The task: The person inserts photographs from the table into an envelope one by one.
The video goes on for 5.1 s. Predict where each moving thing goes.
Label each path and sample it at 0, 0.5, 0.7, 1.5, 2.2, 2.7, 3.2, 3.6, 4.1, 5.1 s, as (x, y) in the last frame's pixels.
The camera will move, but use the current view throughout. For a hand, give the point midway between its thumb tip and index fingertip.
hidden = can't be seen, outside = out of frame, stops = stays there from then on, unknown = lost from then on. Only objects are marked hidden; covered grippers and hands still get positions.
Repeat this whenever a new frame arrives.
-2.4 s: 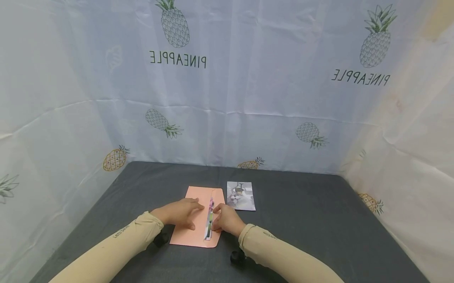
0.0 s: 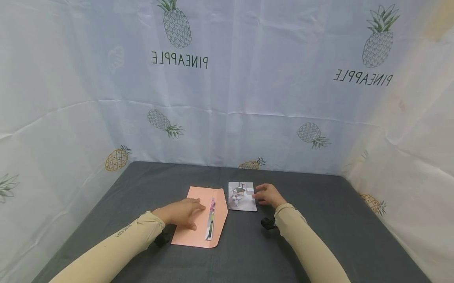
light gray photograph: (242, 196) (242, 196) (242, 196) (240, 196) (247, 190) (244, 197) (237, 202) (235, 204) (232, 206) (229, 208)
right hand: (255, 195) (252, 197) (252, 198) (252, 200) (259, 192) (257, 198) (249, 202) (246, 203) (243, 203) (239, 206)

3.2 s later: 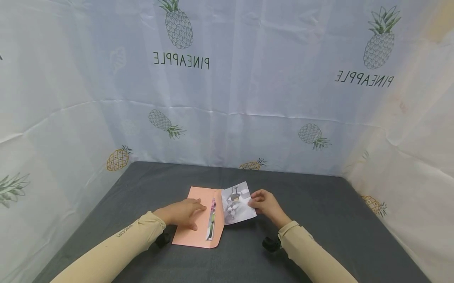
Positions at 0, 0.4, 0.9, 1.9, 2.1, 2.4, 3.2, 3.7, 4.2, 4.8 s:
light gray photograph: (238, 203) (236, 205) (233, 206) (230, 208) (230, 209) (230, 213) (227, 214) stops
right hand: (250, 203) (247, 204) (244, 204) (240, 207) (240, 208) (239, 210) (236, 212) (236, 214) stops

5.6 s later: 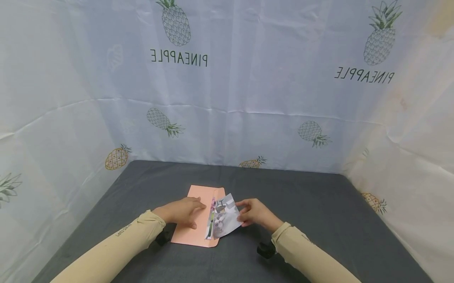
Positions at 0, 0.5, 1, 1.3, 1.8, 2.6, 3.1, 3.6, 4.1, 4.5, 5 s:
light gray photograph: (226, 215) (225, 215) (224, 214) (223, 214) (220, 216) (219, 217) (217, 217) (216, 217) stops
right hand: (236, 215) (235, 214) (232, 214) (230, 215) (225, 217) (222, 221) (218, 221) (216, 222) (215, 221) (214, 222) (213, 223)

